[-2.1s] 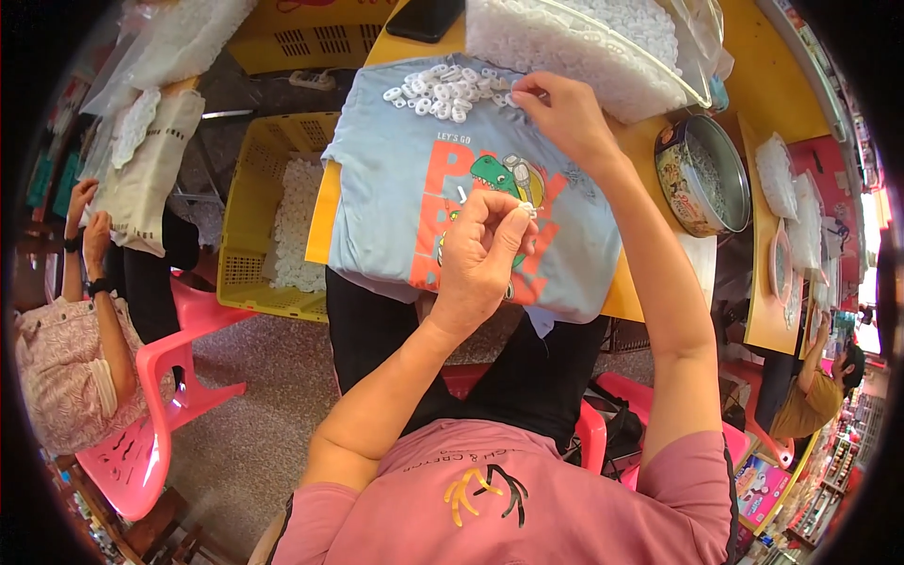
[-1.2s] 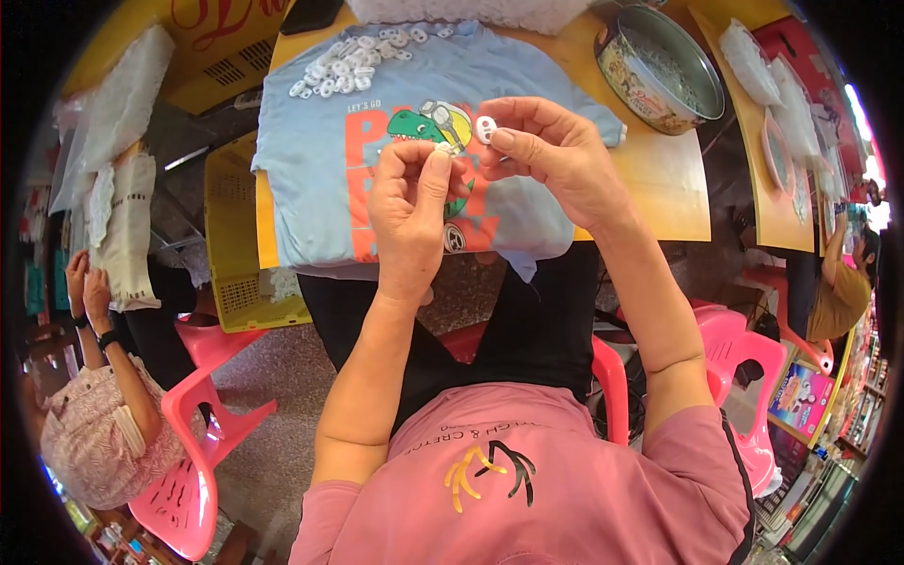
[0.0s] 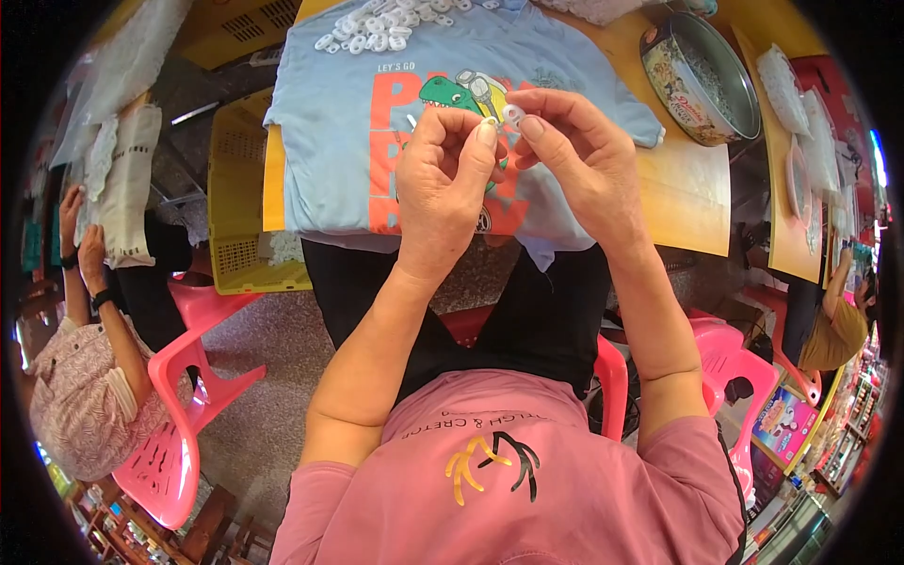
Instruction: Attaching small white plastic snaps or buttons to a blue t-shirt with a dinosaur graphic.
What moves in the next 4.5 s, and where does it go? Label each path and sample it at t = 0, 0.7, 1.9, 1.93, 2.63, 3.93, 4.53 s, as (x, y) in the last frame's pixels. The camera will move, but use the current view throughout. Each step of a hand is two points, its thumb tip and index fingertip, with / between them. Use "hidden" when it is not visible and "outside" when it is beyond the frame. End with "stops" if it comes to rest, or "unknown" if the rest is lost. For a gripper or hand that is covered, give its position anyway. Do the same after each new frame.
white oval plastic snap cap: (513, 116) (513, 112) (521, 96) (529, 92) hidden hidden hidden
right hand: (531, 123)/(516, 97) (527, 121)/(516, 95) (528, 103)/(519, 79) (535, 101)/(524, 77) (522, 101)/(499, 110) (521, 109)/(503, 135) (521, 115)/(511, 136)

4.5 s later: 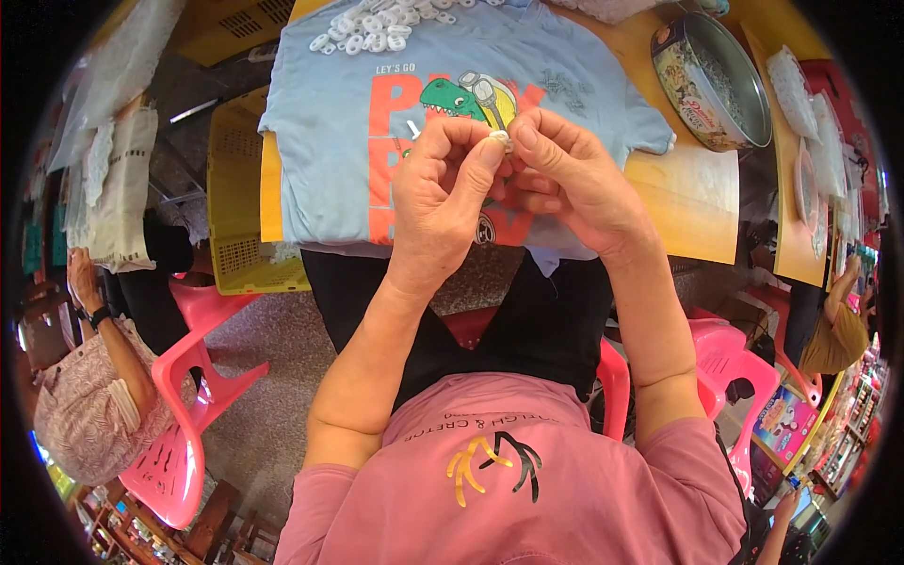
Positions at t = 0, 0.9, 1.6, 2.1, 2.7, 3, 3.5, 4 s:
right hand: (527, 123)/(516, 145) (542, 115)/(524, 148) (533, 127)/(515, 130) (528, 128)/(520, 136) (517, 130)/(515, 135) (541, 123)/(524, 124) (526, 142)/(519, 134) (569, 131)/(543, 95)

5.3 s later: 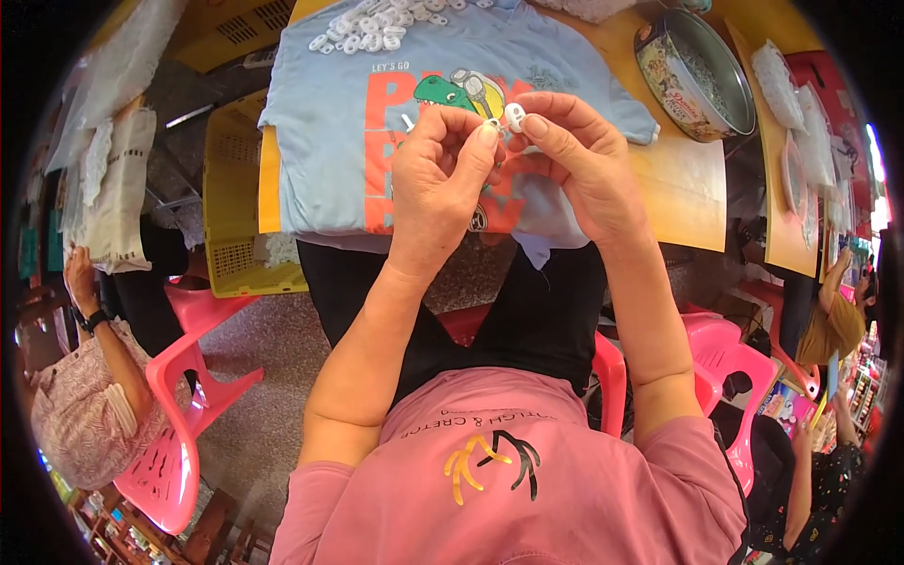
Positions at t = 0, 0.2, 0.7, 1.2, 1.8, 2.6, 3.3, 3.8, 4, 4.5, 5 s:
white oval plastic snap base: (493, 124) (494, 124) (495, 124) (488, 120) (490, 119) (479, 126) (464, 136) (464, 153) (471, 153) (397, 39) hidden
white oval plastic snap cap: (514, 117) (515, 118) (519, 120) (509, 115) (505, 116) (487, 117) (469, 120) (472, 142) (481, 145) (394, 35) hidden
left hand: (490, 132)/(487, 133) (492, 130)/(487, 133) (495, 132)/(490, 135) (487, 128)/(484, 132) (489, 128)/(487, 127) (476, 137)/(468, 130) (477, 142)/(454, 88) (484, 170)/(484, 106) (494, 169)/(493, 105) (475, 125)/(450, 66) (506, 149)/(528, 138)
right hand: (538, 121)/(520, 102) (536, 122)/(520, 104) (537, 124)/(526, 106) (526, 123)/(515, 104) (517, 126)/(511, 103) (502, 125)/(489, 106) (500, 126)/(475, 108) (506, 140)/(483, 124) (507, 148)/(496, 132) (409, 35)/(403, 26) (407, 12)/(412, 3)

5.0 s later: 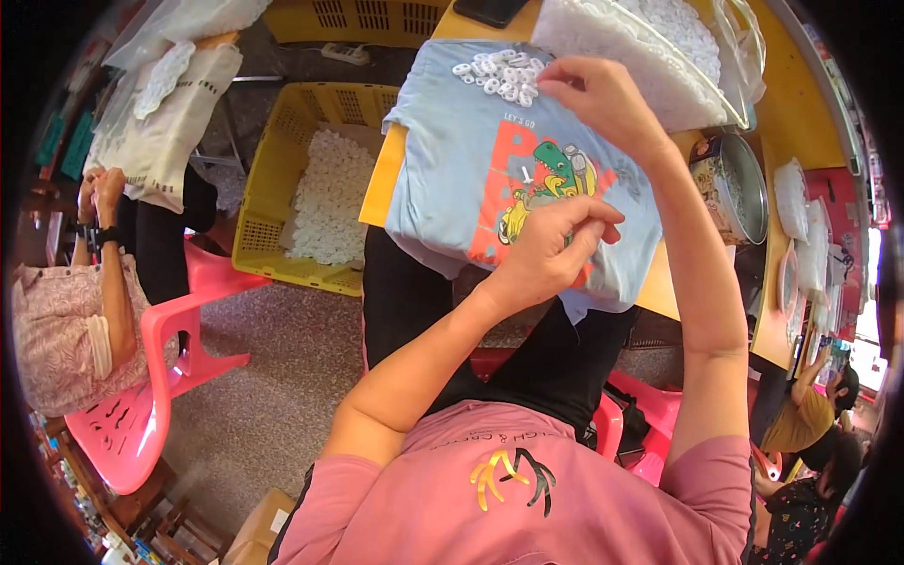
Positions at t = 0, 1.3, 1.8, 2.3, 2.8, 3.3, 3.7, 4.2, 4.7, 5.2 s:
white oval plastic snap base: hidden (502, 115) (546, 142) (596, 178) (581, 195) (592, 219) (592, 229) stops
left hand: (597, 222)/(613, 218) (590, 230)/(610, 224) (595, 232)/(610, 227) (577, 198)/(571, 180) (574, 200)/(576, 195) (589, 228)/(594, 220) (590, 235)/(589, 232) (591, 241)/(586, 236) (585, 231)/(588, 225) (586, 233)/(588, 226)
right hand: (545, 79)/(547, 71) (552, 110)/(547, 100) (512, 115)/(509, 103) (619, 180)/(600, 169) (604, 205)/(591, 196) (609, 235)/(603, 221) (608, 240)/(601, 226) (609, 244)/(607, 244) (640, 153)/(639, 145) (625, 151)/(627, 142)

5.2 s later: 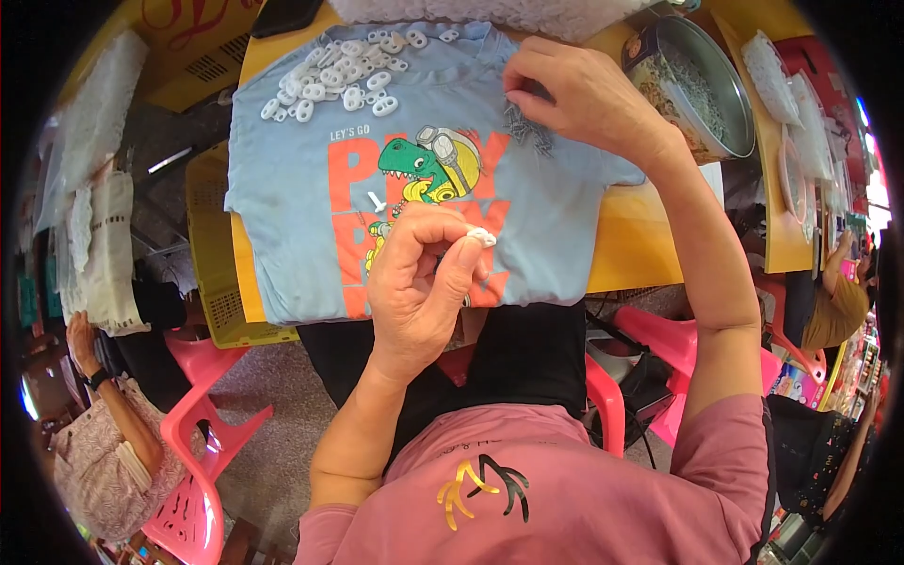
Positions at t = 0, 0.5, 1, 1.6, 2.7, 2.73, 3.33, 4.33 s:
white oval plastic snap base: (482, 237) (459, 206) (461, 205) (458, 202) (466, 192) (465, 190) (468, 197) (478, 209)
tiny metal spring: hidden (510, 158) (493, 175) (472, 196) hidden hidden (477, 206) hidden
left hand: (473, 247)/(473, 238) (452, 222)/(453, 211) (445, 220)/(451, 208) (446, 214)/(448, 204) (462, 209)/(462, 203) (462, 208)/(460, 200) (461, 211)/(463, 207) (472, 221)/(470, 219)
right hand: (522, 92)/(522, 78) (529, 164)/(517, 149) (478, 182)/(467, 164) (495, 184)/(479, 180) (487, 197)/(493, 196) (486, 195)/(491, 194) (499, 204)/(492, 194) (494, 213)/(505, 207)

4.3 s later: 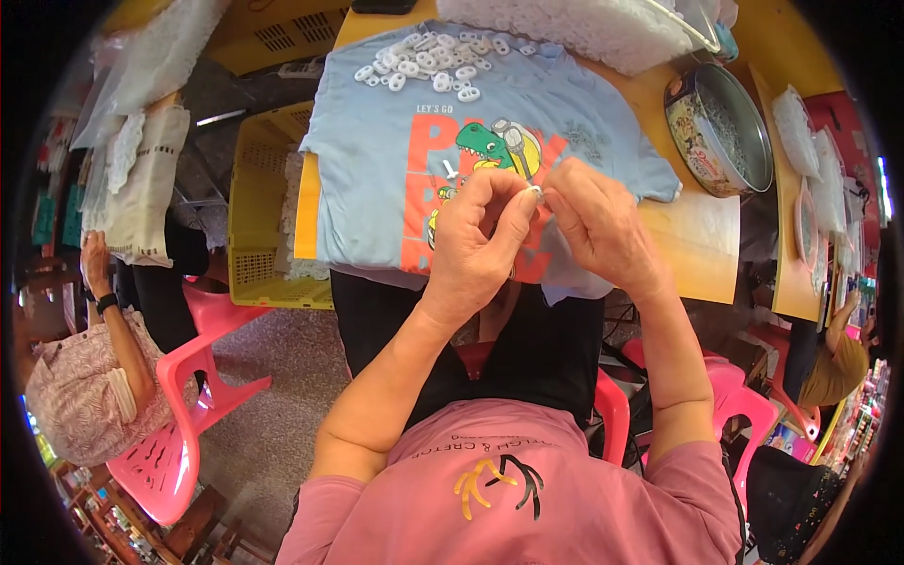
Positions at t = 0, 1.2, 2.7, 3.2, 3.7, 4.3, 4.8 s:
white oval plastic snap base: (535, 192) (535, 184) (524, 184) (511, 172) stops
white oval plastic snap cap: (469, 93) (469, 93) (487, 99) (545, 151) (538, 168) (534, 167) (526, 165)
left hand: (531, 199)/(528, 197) (531, 194)/(529, 185) (518, 193)/(515, 190) (508, 183)/(505, 181) (514, 185)/(509, 185) (515, 184)/(508, 184) (510, 179)/(504, 177)
right hand: (549, 196)/(558, 193) (550, 185)/(554, 186) (491, 102)/(490, 86) (567, 147)/(544, 136) (559, 162)/(537, 150) (550, 170)/(540, 150) (539, 173)/(535, 149)

